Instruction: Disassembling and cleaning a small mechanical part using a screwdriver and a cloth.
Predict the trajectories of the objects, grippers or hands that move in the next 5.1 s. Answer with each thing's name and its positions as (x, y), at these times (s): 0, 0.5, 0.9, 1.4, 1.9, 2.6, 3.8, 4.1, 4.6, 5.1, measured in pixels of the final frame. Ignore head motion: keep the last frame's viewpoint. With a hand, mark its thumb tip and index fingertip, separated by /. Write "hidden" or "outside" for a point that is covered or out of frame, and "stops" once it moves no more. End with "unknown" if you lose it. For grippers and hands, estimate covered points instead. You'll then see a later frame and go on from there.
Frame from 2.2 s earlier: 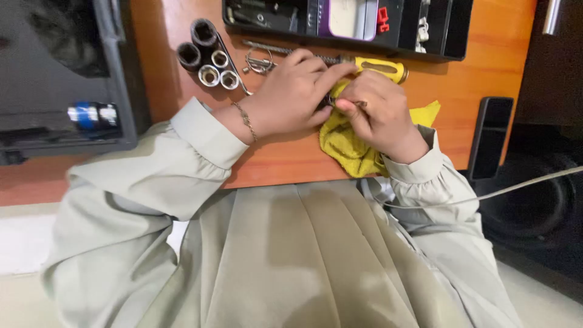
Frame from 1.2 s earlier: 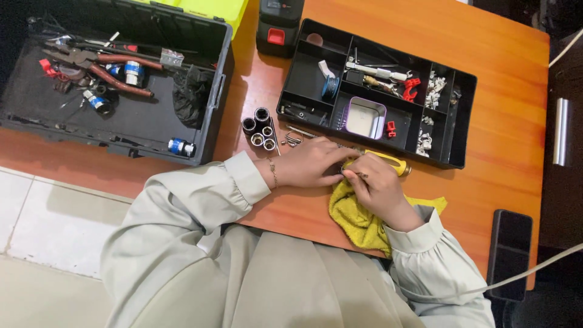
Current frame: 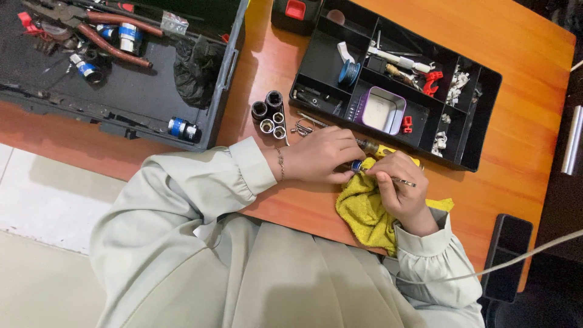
chrome socket with blue band: (356, 166) (354, 166) (354, 166) (353, 168) (348, 169) (351, 168) (361, 160) (362, 157) (361, 154) (361, 160)
thin metal screwdriver shaft: (390, 177) (391, 176) (390, 175) (391, 175) (390, 169) (392, 164) (377, 157) (373, 155) (375, 159) (378, 170)
left hand: (351, 176)/(358, 159) (350, 175)/(358, 158) (349, 173)/(357, 158) (347, 176)/(356, 159) (345, 176)/(355, 158) (348, 175)/(357, 159) (355, 169)/(364, 154) (359, 167)/(366, 149) (357, 163)/(364, 147) (357, 169)/(364, 153)
right hand: (376, 169)/(372, 172) (379, 166)/(374, 170) (380, 165)/(375, 170) (380, 165)/(374, 170) (371, 166)/(370, 157) (374, 162)/(372, 153) (401, 154)/(396, 154) (382, 160)/(383, 157) (380, 160)/(383, 156) (377, 168)/(382, 166)

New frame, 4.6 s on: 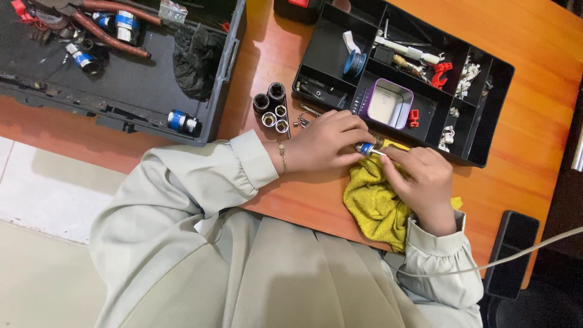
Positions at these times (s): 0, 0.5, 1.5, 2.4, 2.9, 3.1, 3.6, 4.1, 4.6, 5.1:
thin metal screwdriver shaft: (380, 154) (382, 165) (384, 172) (377, 160) hidden hidden hidden (373, 149) stops
left hand: (360, 157)/(368, 142) (360, 164)/(368, 148) (359, 171)/(369, 153) (360, 169)/(369, 148) (360, 163)/(369, 143) (360, 160)/(370, 140) (361, 154)/(371, 136) (359, 158)/(371, 137) (360, 164)/(368, 142) (359, 163)/(366, 139)
right hand: (385, 155)/(388, 151) (381, 164)/(387, 161) (374, 166)/(377, 162) (376, 162)/(381, 153) (376, 161)/(381, 146) (376, 160)/(382, 143) (377, 158)/(383, 149) (366, 164)/(372, 155) (361, 166)/(369, 164) (362, 167)/(367, 163)

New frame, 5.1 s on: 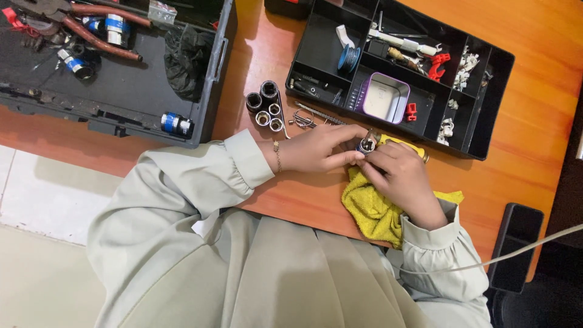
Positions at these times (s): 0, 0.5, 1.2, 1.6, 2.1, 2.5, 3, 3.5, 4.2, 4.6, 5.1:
chrome socket with blue band: (366, 145) (363, 131) (358, 118) (359, 120) (366, 142) (366, 147) (365, 149) (365, 148) (365, 149) (365, 147) (362, 143)
thin metal screwdriver shaft: (369, 142) (361, 149) (358, 146) (359, 147) (365, 135) (366, 139) (366, 139) (366, 139) (366, 138) (365, 135) (361, 131)
left hand: (358, 160)/(365, 135) (359, 142)/(369, 124) (355, 130)/(364, 111) (356, 133)/(365, 112) (360, 156)/(363, 131) (360, 161)/(363, 136) (359, 163)/(363, 137) (359, 162)/(361, 139) (358, 163)/(365, 137) (359, 161)/(367, 137) (359, 157)/(373, 134)

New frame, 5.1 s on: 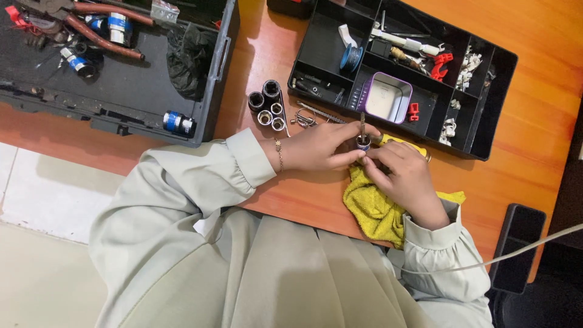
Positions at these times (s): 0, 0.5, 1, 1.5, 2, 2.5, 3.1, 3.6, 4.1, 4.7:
chrome socket with blue band: (363, 142) (363, 144) (363, 145) (361, 154) (359, 160) (361, 161) (358, 160) stops
thin metal screwdriver shaft: (363, 130) (363, 133) (364, 135) (366, 156) (370, 163) (377, 166) (374, 166) (371, 165) (368, 166) (365, 167)
left hand: (360, 156)/(375, 134) (360, 155)/(374, 138) (360, 154)/(375, 138) (357, 163)/(376, 150) (356, 168)/(370, 155) (355, 168)/(370, 154) (354, 171)/(367, 153) (352, 171)/(362, 155) stops
right hand: (365, 160)/(370, 155) (365, 160)/(369, 156) (364, 161)/(368, 156) (376, 157)/(388, 145) (368, 163)/(370, 155) (371, 163)/(378, 156) (368, 165)/(371, 159) (367, 163)/(370, 157) (366, 167)/(366, 159) (364, 167)/(365, 159)

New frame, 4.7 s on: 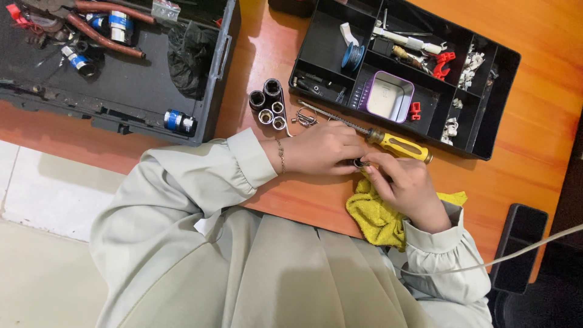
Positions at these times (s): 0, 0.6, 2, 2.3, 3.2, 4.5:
thin metal screwdriver shaft: (368, 168) (367, 166) hidden hidden (354, 164) (340, 135)
yellow cloth: (376, 212) (376, 212) (394, 192) (392, 194) (384, 196) (380, 192)
left hand: (357, 171)/(366, 157) (354, 168)/(366, 155) (352, 168)/(363, 156) (350, 163)/(357, 159) (347, 163)/(358, 158) (329, 130)/(335, 125)
right hand: (367, 167)/(368, 159) (368, 169)/(367, 160) (375, 161)/(384, 148) (378, 163)/(382, 158) (359, 179)/(365, 171) (359, 176)/(363, 155)

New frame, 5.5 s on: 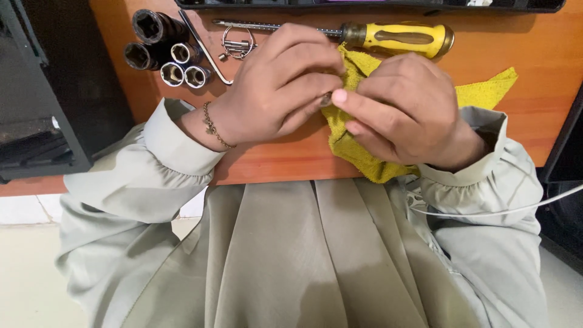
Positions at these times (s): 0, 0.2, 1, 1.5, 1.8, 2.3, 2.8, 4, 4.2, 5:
thin metal screwdriver shaft: (327, 98) (346, 111) (373, 123) (379, 122) (385, 113) (382, 116) (377, 109) (407, 119) (425, 124) (438, 129)
yellow cloth: (366, 135) (362, 140) (346, 141) (357, 145) (356, 146) (354, 147) (351, 147) (353, 149) (349, 151) (352, 155)
left hand: (325, 93)/(327, 82) (335, 106)/(340, 89) (335, 125)/(347, 62) (342, 126)/(341, 76) (343, 126)/(340, 79) (343, 125)/(341, 80) (342, 122)/(344, 70) (328, 110)/(339, 83) (329, 113)/(329, 97) (326, 139)/(321, 133)
right hand: (344, 114)/(338, 93) (344, 135)/(345, 99) (368, 138)/(381, 114) (372, 117)/(394, 112) (380, 96)/(398, 110) (375, 99)/(397, 115) (366, 90)/(385, 102) (417, 120)/(425, 116) (441, 143)/(440, 117) (475, 148)/(455, 122)

